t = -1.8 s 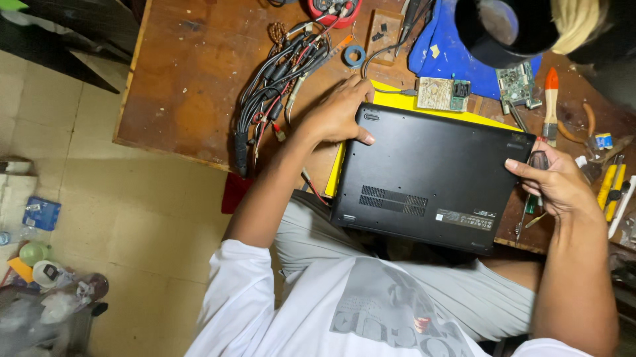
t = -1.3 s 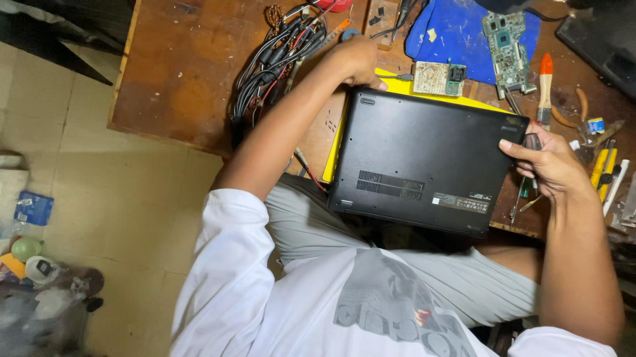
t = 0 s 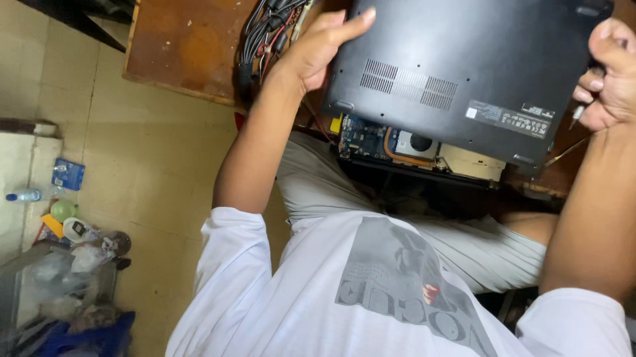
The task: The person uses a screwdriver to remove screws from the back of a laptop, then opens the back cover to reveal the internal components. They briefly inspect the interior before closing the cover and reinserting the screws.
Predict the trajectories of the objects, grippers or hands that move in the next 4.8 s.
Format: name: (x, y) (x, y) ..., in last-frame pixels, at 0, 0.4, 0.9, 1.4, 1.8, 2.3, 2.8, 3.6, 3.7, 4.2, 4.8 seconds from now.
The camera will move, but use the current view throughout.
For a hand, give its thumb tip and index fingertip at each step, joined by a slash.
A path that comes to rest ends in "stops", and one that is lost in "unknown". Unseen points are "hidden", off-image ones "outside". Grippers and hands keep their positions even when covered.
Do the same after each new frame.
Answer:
black laptop back cover: (467, 69) (403, 25) (393, 38) (389, 39) (387, 36) (385, 33) (384, 35) (396, 30) (394, 29) (368, 21) (366, 20)
dark brown-handled screwdriver: (588, 91) (517, 85) (382, 120) (378, 121) (365, 113) (347, 101) (348, 129) (359, 124) (358, 122) (355, 126) (356, 129)
left hand: (370, 16)/(345, 18) (300, 1)/(299, 3) (291, 10)/(294, 13) (297, 8)/(296, 8) (295, 9)/(302, 8) (278, 6)/(300, 11) (280, 12)/(303, 19) (292, 18)/outside (286, 20)/(289, 3) (267, 18)/(278, 6) (264, 16)/(276, 4)
right hand: (589, 31)/(604, 47) (527, 64)/(517, 66) (374, 124)/(378, 114) (371, 124)/(376, 112) (341, 121)/(369, 120) (329, 127)/(317, 117) (361, 126)/(336, 115) (358, 131)/(347, 107) (381, 122)/(351, 108) (368, 126)/(346, 113) (373, 125)/(340, 103)

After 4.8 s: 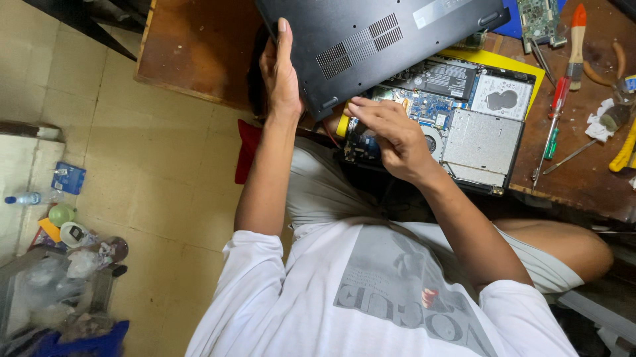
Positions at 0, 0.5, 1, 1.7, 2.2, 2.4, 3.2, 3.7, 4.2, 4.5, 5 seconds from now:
black laptop back cover: (378, 32) (375, 32) (372, 35) (372, 37) (371, 39) (369, 38) (404, 81) (431, 117) (445, 112) stops
dark brown-handled screwdriver: (367, 135) (368, 137) hidden hidden (370, 123) (381, 118) (558, 153) (543, 151) (543, 137) stops
left hand: (280, 25)/(291, 15) (278, 23)/(294, 16) (275, 24)/(284, 12) (274, 22)/(284, 10) (273, 23)/(281, 11) (273, 24)/(283, 11) (323, 55)/(327, 65) (367, 81)/(371, 89) (385, 79)/(378, 68) (377, 89)/(367, 72) (377, 84)/(363, 67)
right hand: (383, 132)/(353, 110) (352, 146)/(349, 119) (354, 141)/(346, 116) (378, 137)/(350, 116) (370, 128)/(363, 107) (377, 125)/(381, 100) (556, 144)/(569, 155) (534, 147)/(554, 158) (509, 143)/(522, 141) (506, 143)/(528, 135) (515, 143)/(529, 136)

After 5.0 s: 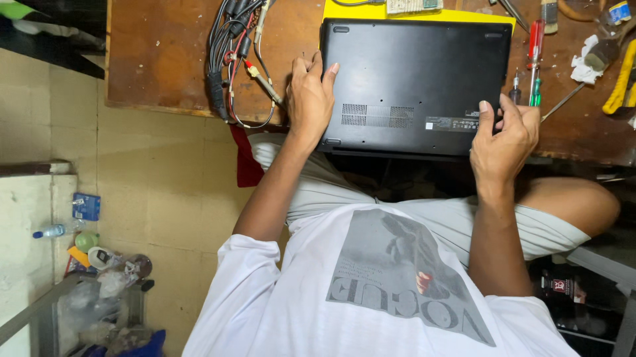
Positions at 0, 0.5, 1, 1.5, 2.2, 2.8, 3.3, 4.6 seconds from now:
black laptop back cover: (412, 87) (412, 90) (407, 90) (418, 89) (443, 100) (443, 108) (414, 84) (418, 81)
laptop body: (412, 90) (412, 90) (409, 92) (424, 89) (447, 92) (446, 102) (414, 77) (383, 73)
left hand: (335, 67)/(319, 52) (333, 67)/(321, 67) (329, 45)/(312, 60) (302, 45)/(315, 64) (281, 71)/(307, 92) (268, 25)/(313, 70) (306, 82)/(328, 78) (398, 60)/outside
right hand: (487, 104)/(500, 94) (483, 106)/(512, 93) (486, 97)/(498, 111) (547, 81)/(524, 98) (619, 82)/(587, 88) outside/(613, 101) (449, 88)/(533, 53) outside

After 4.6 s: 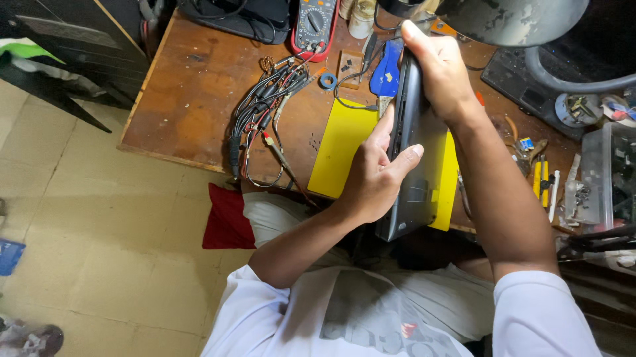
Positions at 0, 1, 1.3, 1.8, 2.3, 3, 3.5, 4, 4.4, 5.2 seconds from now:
black laptop back cover: (425, 164) (353, 175) (381, 182) (400, 168) (407, 164) (400, 166) (396, 165) stops
laptop body: (411, 154) (353, 175) (381, 182) (399, 169) (407, 165) (400, 167) (396, 166) stops
dark brown-handled screwdriver: (465, 198) (465, 198) (465, 198) (465, 198) (465, 198) (465, 198) (465, 198) (465, 198) (477, 189) (523, 217)
left hand: (419, 147)/(398, 100) (317, 162)/(309, 126) (313, 167)/(310, 142) (326, 140)/(340, 144) (342, 171)/(345, 176) (350, 186)/(339, 191) (343, 183)/(307, 192) (389, 176)/(377, 143) (403, 182)/(397, 155) (480, 204)/(473, 197)
right hand: (405, 25)/(392, 69) (425, 210)/(418, 224) (457, 219)/(442, 227) (476, 206)/(467, 213) (420, 224)/(446, 199) (402, 215)/(405, 205) (408, 217)/(431, 194) (450, 198)/(446, 177) (468, 193)/(478, 191) (514, 218)/(522, 218)

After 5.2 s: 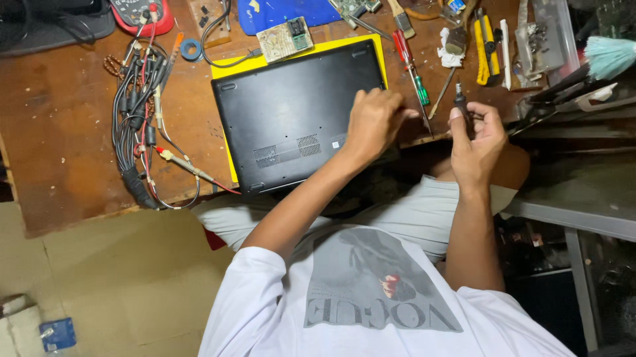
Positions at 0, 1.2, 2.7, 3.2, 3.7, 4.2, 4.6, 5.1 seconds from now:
dark brown-handled screwdriver: (462, 107) (314, 113) (243, 134) (251, 130) (249, 130) (261, 117) (248, 62) (239, 53)
tiny screw: hidden hidden (228, 142) (226, 144) (228, 142) (241, 133) (233, 84) (236, 78)
left hand: (413, 113)/(402, 109) (217, 129)/(211, 126) (226, 145)/(214, 139) (229, 143)/(219, 138) (231, 141)/(221, 136) (244, 133)/(233, 125) (274, 114)/(251, 88) (276, 114)/(251, 88)
right hand: (454, 112)/(463, 107) (314, 119)/(316, 108) (243, 139)/(246, 124) (250, 133)/(254, 118) (249, 134)/(252, 120) (261, 119)/(263, 105) (248, 66)/(247, 49) (241, 63)/(239, 48)

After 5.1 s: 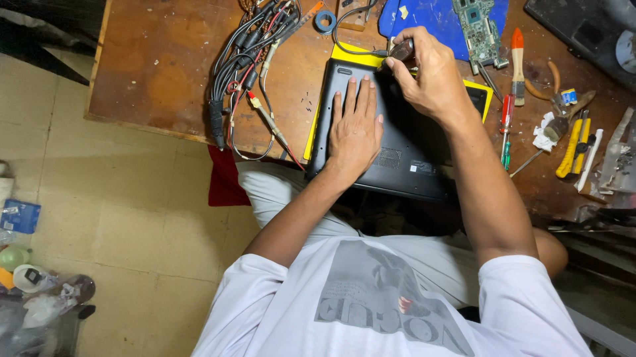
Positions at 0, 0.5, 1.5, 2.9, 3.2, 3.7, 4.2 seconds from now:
dark brown-handled screwdriver: (400, 51) (396, 54) (395, 49) (409, 54) (398, 75) (383, 91) (380, 96)
left hand: (380, 117)/(373, 83) (381, 118)/(374, 84) (381, 118)/(375, 82) (314, 91)/(301, 86) (313, 88)/(302, 91) (331, 92)/(325, 84) (333, 102)/(327, 89)
right hand: (391, 60)/(399, 45) (365, 57)/(418, 62) (369, 40)/(421, 70) (392, 52)/(408, 53) (380, 70)/(393, 71) (365, 90)/(373, 84) (362, 96)/(371, 89)

